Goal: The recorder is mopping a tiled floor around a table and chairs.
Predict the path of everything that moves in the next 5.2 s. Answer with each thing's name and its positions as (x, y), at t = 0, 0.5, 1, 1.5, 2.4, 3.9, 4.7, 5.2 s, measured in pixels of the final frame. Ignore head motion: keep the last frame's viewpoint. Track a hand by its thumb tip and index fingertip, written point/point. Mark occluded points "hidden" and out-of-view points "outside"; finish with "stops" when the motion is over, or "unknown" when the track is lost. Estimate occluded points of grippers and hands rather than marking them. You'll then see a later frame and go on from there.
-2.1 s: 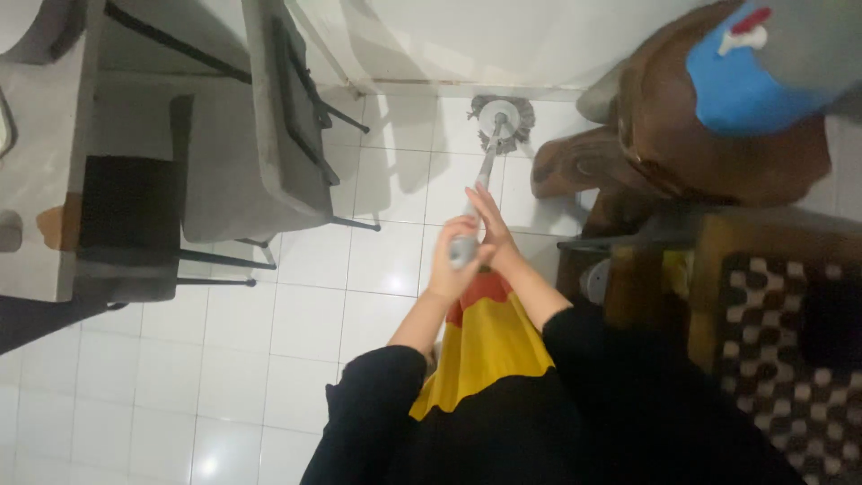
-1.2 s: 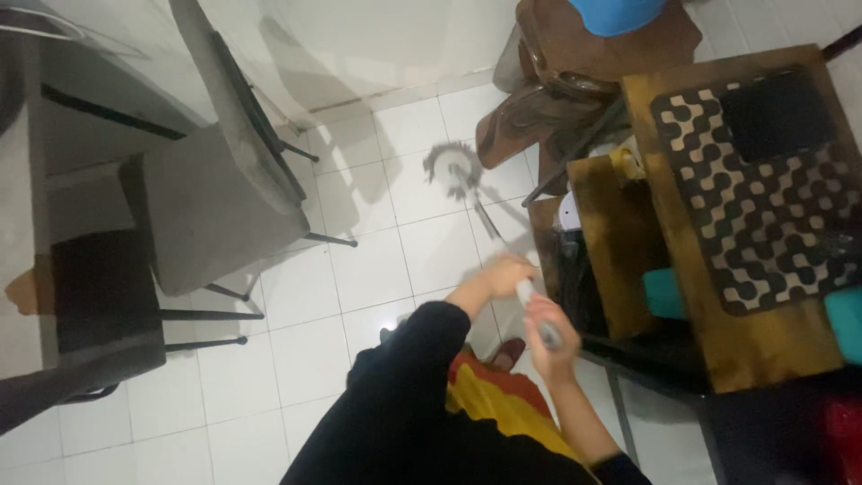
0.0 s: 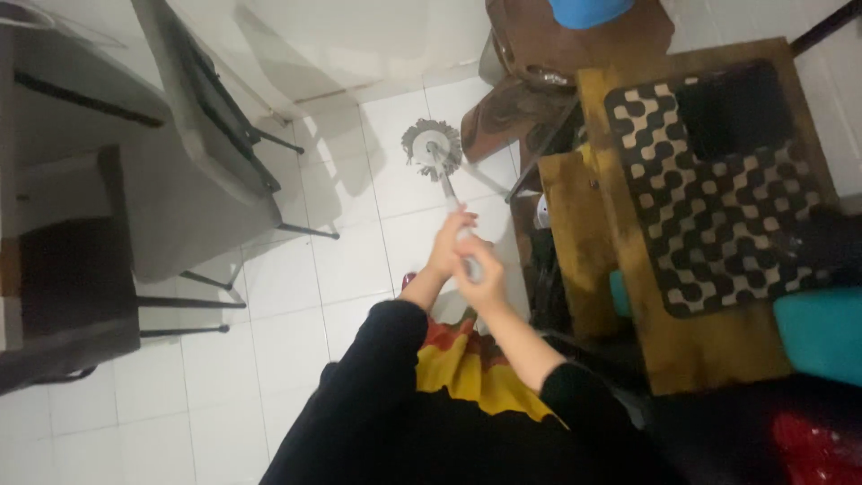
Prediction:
grey spin mop with round head: (450, 197) (342, 97) (309, 56) (322, 40) (326, 41) (320, 79) (336, 92) (415, 99)
left hand: (486, 255)/(476, 229) (322, 100)/(317, 100) (297, 58)/(292, 60) (316, 41)/(307, 42) (329, 39)/(324, 41) (294, 54)/(291, 59) (333, 90)/(320, 76) (444, 139)/(442, 118)
right hand: (456, 257)/(462, 246) (333, 172)/(349, 112) (343, 156)/(346, 114) (343, 139)/(344, 100) (356, 139)/(359, 102) (319, 106)/(328, 86) (339, 117)/(341, 111) (473, 144)/(452, 134)

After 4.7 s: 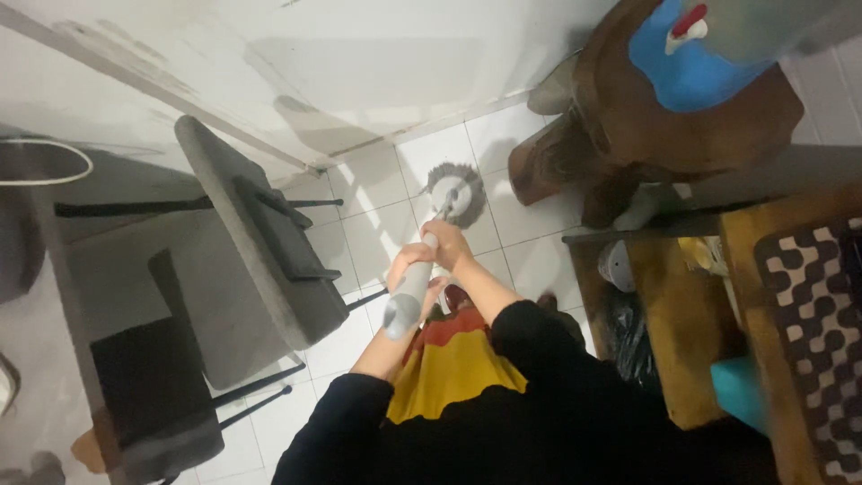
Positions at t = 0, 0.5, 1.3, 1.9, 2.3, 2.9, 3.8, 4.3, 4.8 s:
grey spin mop with round head: (431, 240) (533, 256) (565, 335) (435, 381) (543, 408) (456, 452) (596, 475) (598, 380) (604, 332)
left hand: (449, 275)/(431, 256) (558, 282)/(557, 262) (586, 375)/(602, 355) (491, 382)/(492, 375) (609, 453)/(608, 438) (510, 451)/(512, 448) outside (569, 428)/(587, 425) (574, 379)/(588, 365)
right hand: (422, 243)/(423, 235) (619, 327)/(591, 313) (628, 447)/(636, 450) (527, 440)/(526, 439) outside outside outside outside (565, 427)/(573, 424)

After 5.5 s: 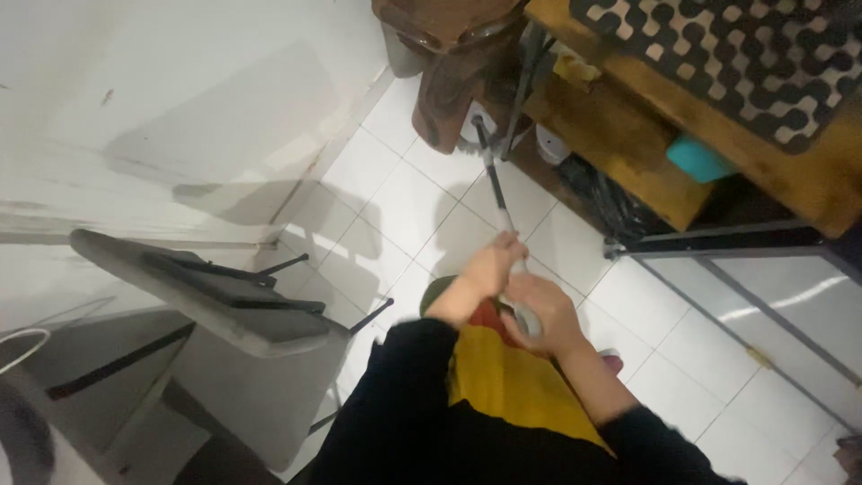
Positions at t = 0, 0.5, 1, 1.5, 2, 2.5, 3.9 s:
grey spin mop with round head: (500, 202) (498, 175) (576, 293) (616, 332) (561, 386) (664, 340) (678, 345)
left hand: (507, 280)/(522, 252) (513, 244)/(520, 217) (643, 326)/(630, 313) (671, 334)/(658, 325) (598, 374)/(593, 367) (694, 369)/(697, 342) (690, 389)/(689, 352)
right hand: (505, 312)/(506, 294) (502, 269)/(502, 257) (668, 379)/(664, 373) (756, 398)/(766, 401) (690, 465)/(693, 468) (779, 432)/(778, 435) (766, 472)/(774, 474)

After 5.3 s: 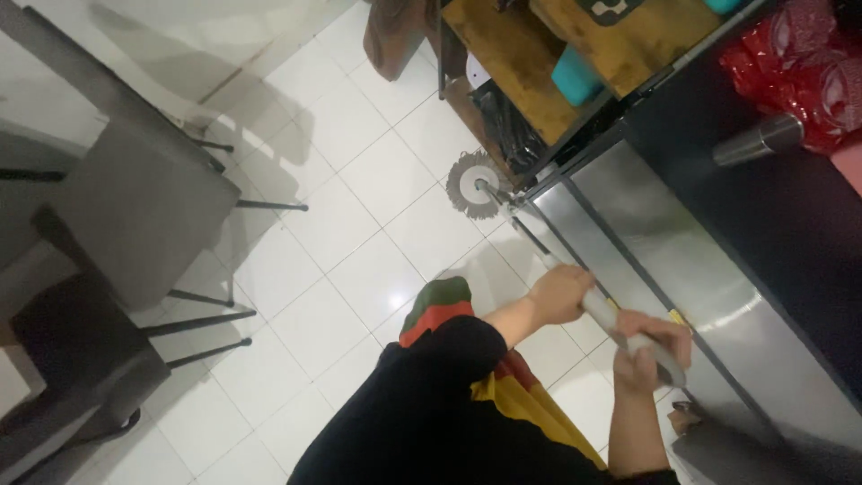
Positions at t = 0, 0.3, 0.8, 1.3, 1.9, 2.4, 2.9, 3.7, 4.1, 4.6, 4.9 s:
grey spin mop with round head: (543, 251) (496, 231) (548, 259) (479, 262) (498, 315) (400, 284) (370, 268) (410, 281) (397, 193) (376, 120) (360, 158)
left hand: (584, 312)/(594, 290) (528, 276)/(536, 260) (593, 276)/(591, 272) (529, 293)/(514, 257) (584, 344)/(576, 328) (475, 322)/(467, 305) (445, 304)/(438, 287) (488, 327)/(481, 305) (452, 239)/(447, 217) (419, 166)/(414, 145) (374, 187)/(371, 176)
right hand: (643, 342)/(647, 329) (565, 301)/(569, 297) (663, 299)/(668, 289) (561, 300)/(560, 294) (598, 367)/(599, 374) (471, 350)/(468, 347) (430, 329)/(421, 318) (469, 344)/(465, 345) (433, 263)/(425, 252) (409, 179)/(409, 172) (359, 248)/(365, 231)

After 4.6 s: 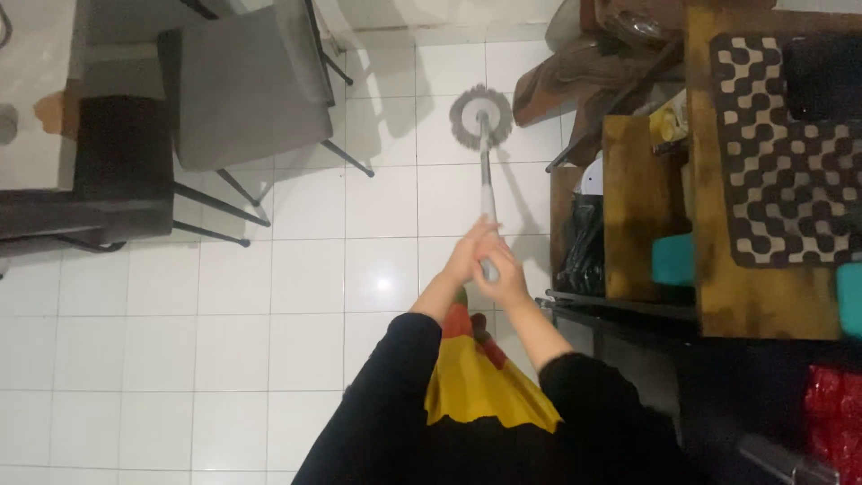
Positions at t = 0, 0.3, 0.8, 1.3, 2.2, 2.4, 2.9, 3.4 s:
grey spin mop with round head: (486, 189) (449, 213) (395, 240) (390, 147) outside outside outside outside
left hand: (491, 246)/(500, 226) (441, 237)/(446, 221) (368, 250)/(384, 238) (311, 103)/(365, 152) outside outside outside outside
right hand: (476, 261)/(480, 257) (392, 295)/(407, 286) (396, 309)/(402, 268) (417, 240)/(425, 206) (422, 97)/(430, 74) (426, 115)/(430, 101) (444, 95)/(447, 81) (444, 79)/(448, 68)

